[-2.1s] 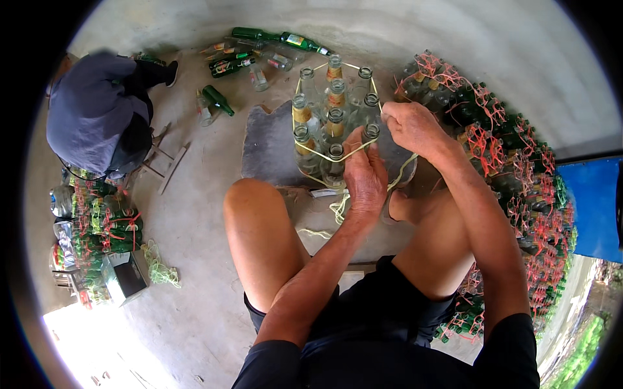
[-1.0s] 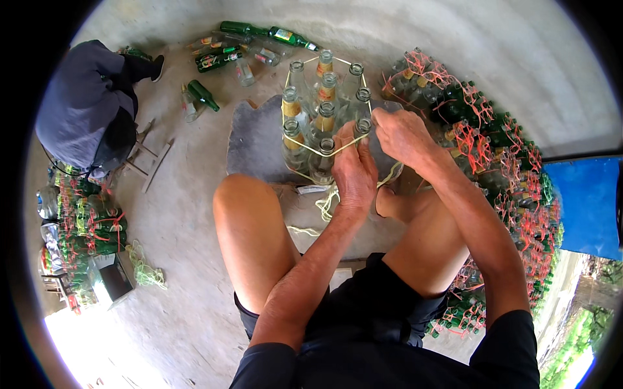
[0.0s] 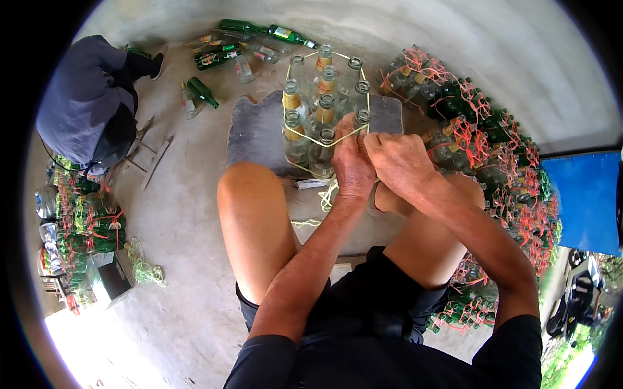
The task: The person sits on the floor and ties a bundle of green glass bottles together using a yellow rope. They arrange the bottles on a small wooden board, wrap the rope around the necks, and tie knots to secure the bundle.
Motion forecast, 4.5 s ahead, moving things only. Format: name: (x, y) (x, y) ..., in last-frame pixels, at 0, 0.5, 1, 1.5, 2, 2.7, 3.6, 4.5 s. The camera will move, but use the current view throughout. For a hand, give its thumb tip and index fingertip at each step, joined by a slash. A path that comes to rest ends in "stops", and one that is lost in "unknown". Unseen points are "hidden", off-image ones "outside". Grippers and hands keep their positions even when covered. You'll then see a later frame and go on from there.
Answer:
yellow rope: (347, 135) (337, 136) (294, 135) (332, 141) (340, 138) (343, 136) (335, 134) (341, 133)
left hand: (368, 134)/(354, 114) (348, 135)/(352, 143) (363, 135)/(362, 135) (363, 138)/(360, 133) (359, 135)/(359, 132) (362, 132)/(352, 116) (354, 133)/(342, 119) (357, 140)/(342, 117)
right hand: (379, 152)/(379, 149) (352, 153)/(352, 148) (357, 131)/(356, 132) (362, 139)/(363, 136) (358, 125)/(362, 121) (345, 111)/(351, 103) (360, 105)/(375, 111) (370, 133)/(373, 137)

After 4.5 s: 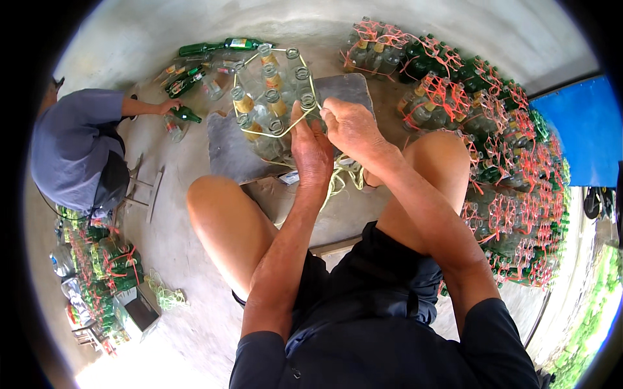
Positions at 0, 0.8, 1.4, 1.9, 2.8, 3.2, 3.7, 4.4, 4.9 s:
yellow rope: (298, 121) (323, 114) (304, 120) (300, 122) (295, 127) (296, 124) (296, 122) (300, 117) (301, 119)
left hand: (318, 123)/(299, 105) (324, 126)/(334, 129) (312, 128)/(317, 134) (304, 131)/(305, 141) (298, 133)/(310, 146) (298, 132)/(316, 142) (302, 129)/(321, 137) (305, 124)/(324, 130) (306, 123)/(325, 126)
right hand: (325, 113)/(330, 116) (336, 161)/(336, 164) (344, 182)/(344, 178) (307, 106)/(297, 108) (296, 119)/(292, 114) (290, 115)/(287, 106) (283, 99)/(284, 89) (282, 81)/(286, 75) (289, 89)/(273, 82)

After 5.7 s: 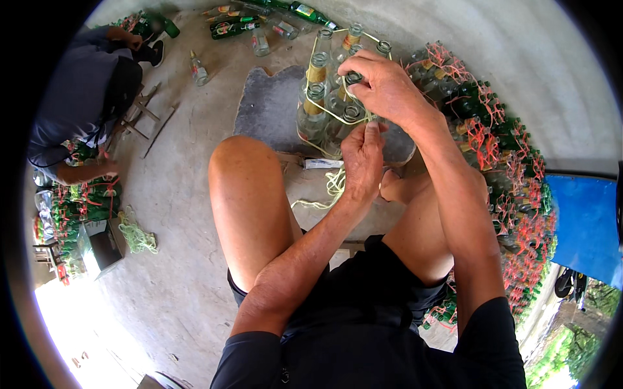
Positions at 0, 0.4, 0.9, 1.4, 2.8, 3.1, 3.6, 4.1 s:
yellow rope: (367, 116) (363, 120) (360, 120) (366, 118) (361, 103) (366, 120) (354, 107) (359, 116)
left hand: (372, 125)/(386, 134) (367, 132)/(378, 136) (363, 132)/(369, 138) (364, 131)/(367, 135) (353, 122)/(342, 127) (349, 106)/(337, 110) (332, 93)/(325, 95) (331, 103)/(326, 107)
right hand: (357, 85)/(345, 71) (358, 86)/(347, 72) (374, 96)/(362, 77) (383, 116)/(363, 76) (363, 112)/(354, 76) (360, 112)/(349, 79) (365, 106)/(350, 78) (370, 110)/(360, 79)

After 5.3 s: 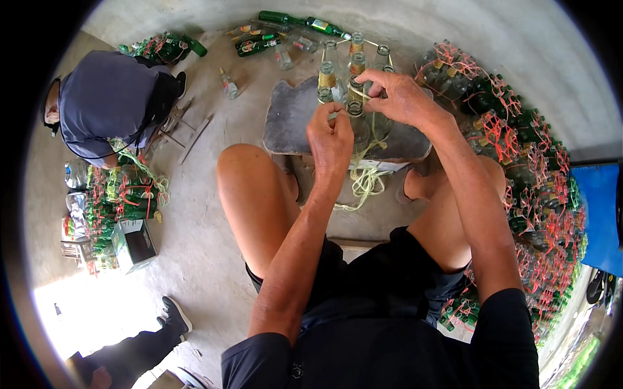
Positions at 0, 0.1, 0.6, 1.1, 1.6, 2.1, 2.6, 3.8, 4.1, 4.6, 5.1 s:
yellow rope: (364, 102) (364, 100) (351, 112) (352, 114) (353, 110) (361, 108) (353, 108) stops
left hand: (345, 112)/(344, 109) (346, 112)/(345, 110) (345, 114)/(346, 116) (344, 112)/(345, 112) (348, 110)/(350, 112) (352, 108)/(350, 121) (344, 110)/(345, 122) (348, 109)/(352, 115) stops
right hand: (368, 104)/(360, 81) (368, 104)/(360, 80) (368, 105)/(360, 81) (371, 104)/(361, 80) (365, 77)/(355, 83) (366, 94)/(356, 104) (361, 90)/(357, 99) (378, 70)/(378, 70) (370, 66)/(369, 66) (370, 66)/(362, 68) (371, 71)/(366, 77)

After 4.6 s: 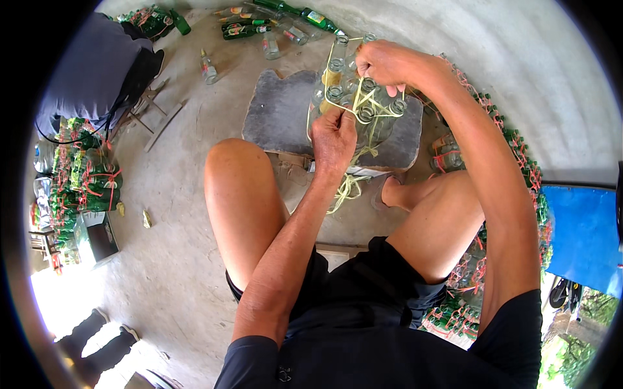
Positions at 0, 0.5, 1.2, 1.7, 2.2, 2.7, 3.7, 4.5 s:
yellow rope: (355, 109) (355, 111) (343, 111) (343, 107) (346, 109) (344, 111) (348, 108) (328, 100)
left hand: (349, 113)/(350, 125) (345, 114)/(350, 122) (331, 111)/(333, 112) (325, 106)/(324, 108) (336, 80)/(324, 82) (327, 83)/(324, 81) (322, 95)/(322, 95) (326, 98)/(329, 97)
right hand: (379, 72)/(368, 72) (377, 77)/(370, 82) (354, 122)/(359, 109) (355, 122)/(360, 109) (358, 125)/(363, 113) (357, 126)/(361, 109) (363, 124)/(367, 107) (353, 90)/(339, 89)

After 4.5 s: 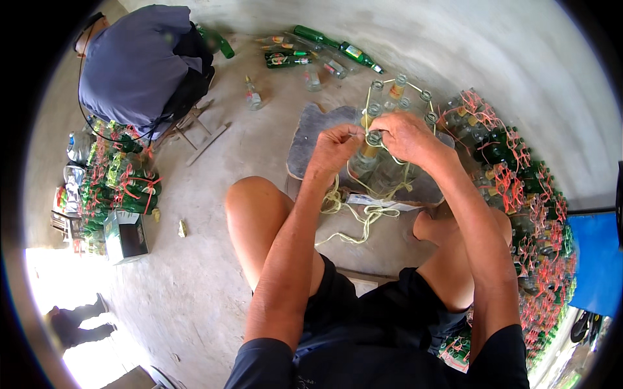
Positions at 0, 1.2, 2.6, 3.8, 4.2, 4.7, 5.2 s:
yellow rope: (367, 139) (370, 139) (389, 143) (390, 144) (387, 144) (380, 141) (380, 143)
left hand: (365, 137)/(368, 136) (366, 132)/(365, 137) (373, 126)/(376, 131) (371, 127)/(369, 109) (365, 128)/(371, 101) (357, 119)/(365, 99) (355, 118)/(367, 101)
right hand: (389, 130)/(377, 129) (389, 134)/(380, 132) (413, 129)/(422, 131) (421, 125)/(422, 129) (420, 126)/(419, 130) (393, 155)/(408, 151) (386, 162)/(403, 159)

